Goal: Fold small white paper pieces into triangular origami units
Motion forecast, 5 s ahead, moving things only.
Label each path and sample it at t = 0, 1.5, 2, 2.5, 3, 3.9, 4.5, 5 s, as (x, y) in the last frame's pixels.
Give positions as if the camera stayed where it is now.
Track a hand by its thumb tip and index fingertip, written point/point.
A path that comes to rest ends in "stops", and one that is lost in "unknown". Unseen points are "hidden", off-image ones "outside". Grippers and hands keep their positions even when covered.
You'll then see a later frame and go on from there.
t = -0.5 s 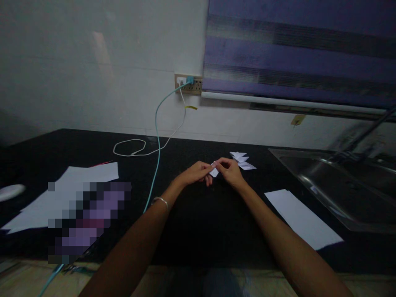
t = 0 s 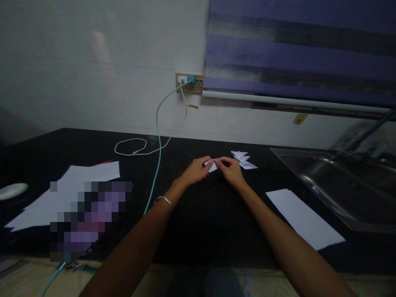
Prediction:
folded white origami unit: (212, 166) (208, 160) (206, 160) (208, 165) (205, 165) (208, 165) (213, 164) (217, 163)
left hand: (215, 162)/(213, 168) (205, 149)/(205, 154) (204, 148)/(202, 152) (206, 151)/(208, 160) (205, 151)/(206, 160) (208, 154)/(209, 158) (215, 161)/(215, 169) (219, 165)/(217, 175)
right hand: (215, 161)/(214, 162) (215, 160)/(215, 161) (211, 166)/(207, 167) (209, 167)/(208, 163) (206, 168)/(203, 167) (208, 168)/(210, 167) (212, 161)/(212, 169) (217, 158)/(216, 163)

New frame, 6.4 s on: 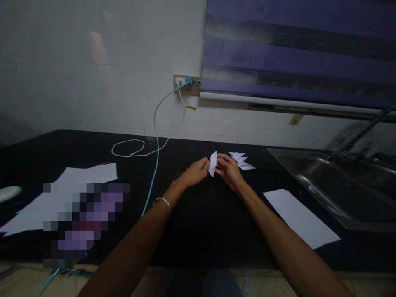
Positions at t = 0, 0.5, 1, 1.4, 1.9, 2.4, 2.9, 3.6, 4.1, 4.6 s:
folded white origami unit: (213, 164) (213, 165) (213, 167) (213, 167) (235, 169) (238, 169) (242, 170) (248, 169) stops
white paper sheet: (300, 218) (300, 218) (300, 218) (300, 218) (300, 218) (300, 218) (300, 218) (300, 218) (286, 218) (278, 214)
left hand: (212, 163)/(209, 171) (211, 165)/(209, 173) (210, 168)/(209, 174) (211, 169)/(209, 175) (210, 170)/(210, 175) stops
right hand: (217, 160)/(217, 157) (215, 167)/(214, 162) (213, 169)/(215, 165) (213, 169)/(211, 166) (239, 171)/(234, 168) unknown

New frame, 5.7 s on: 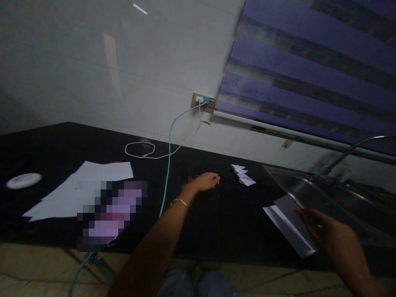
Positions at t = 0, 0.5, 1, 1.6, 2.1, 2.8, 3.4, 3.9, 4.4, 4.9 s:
white paper sheet: (295, 219) (225, 171) (230, 168) (234, 177) (233, 184) (229, 173) (228, 175) (227, 174) (234, 171) (230, 176)
left hand: (220, 178)/(219, 185) (209, 156)/(220, 162) (215, 157)/(221, 162) (207, 155)/(219, 170) (224, 182)/(221, 187) (222, 173)/(220, 171) (220, 176)/(218, 179) (219, 174)/(217, 176) (221, 174)/(213, 185) (223, 177)/(220, 181)
right hand: (300, 216)/(299, 215) (234, 165)/(232, 164) (231, 167)/(232, 163) (230, 169)/(230, 167) (225, 170)/(223, 162) (225, 169)/(223, 173) (224, 169)/(222, 169) (222, 171)/(222, 177) (229, 168)/(227, 173) (225, 171)/(225, 178)

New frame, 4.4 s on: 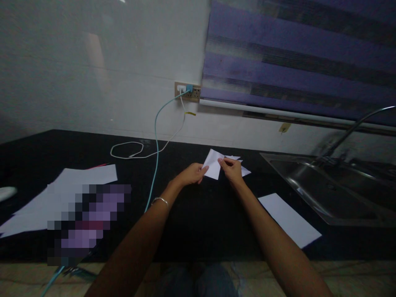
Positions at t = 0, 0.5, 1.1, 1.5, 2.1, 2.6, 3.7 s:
white paper sheet: (213, 164) (208, 170) (207, 170) (212, 164) (214, 163) (210, 166) (206, 173)
left hand: (211, 167)/(204, 180) (212, 170)/(210, 174) (210, 166)/(201, 177) (205, 161)/(197, 176) (208, 165)/(204, 176) (208, 164)/(200, 181) (204, 159)/(201, 174)
right hand: (219, 159)/(219, 165) (214, 163)/(216, 171) (213, 163)/(215, 171) (218, 159)/(220, 168) (221, 158)/(222, 167) (216, 161)/(217, 169) (211, 167)/(213, 173)

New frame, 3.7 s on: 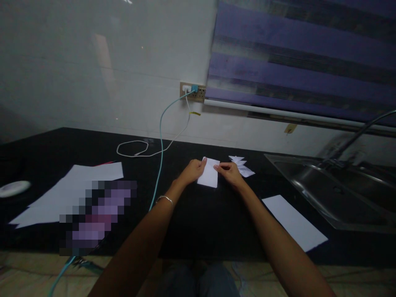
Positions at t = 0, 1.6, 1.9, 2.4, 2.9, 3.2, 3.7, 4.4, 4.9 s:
white paper sheet: (209, 172) (213, 168) (211, 164) (211, 172) (211, 168) (209, 167) (211, 168) (213, 173) (213, 172)
left hand: (208, 159)/(204, 173) (208, 166)/(206, 168) (207, 162)/(206, 162) (212, 163)/(216, 178) (215, 170)/(214, 175) (214, 170)/(213, 175) (214, 172)/(212, 175) (217, 169)/(216, 176) (214, 166)/(213, 174)
right hand: (215, 167)/(216, 173) (219, 162)/(219, 167) (217, 165)/(216, 164) (216, 166)/(213, 162) (221, 159)/(216, 164) (215, 166)/(215, 170) (215, 166)/(214, 166) stops

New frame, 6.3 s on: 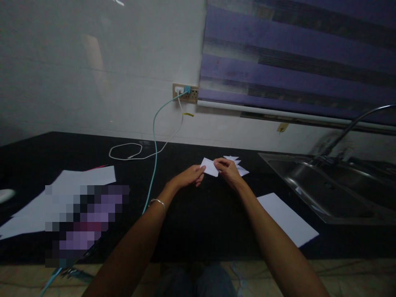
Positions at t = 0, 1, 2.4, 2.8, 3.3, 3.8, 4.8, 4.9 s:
white paper sheet: (210, 167) (211, 177) (205, 168) (205, 168) (206, 168) (206, 174) (204, 171) (204, 172)
left hand: (207, 167)/(201, 180) (209, 175)/(200, 179) (205, 168)/(207, 166) (205, 168)/(205, 165) (202, 163)/(204, 161) (209, 169)/(205, 182) stops

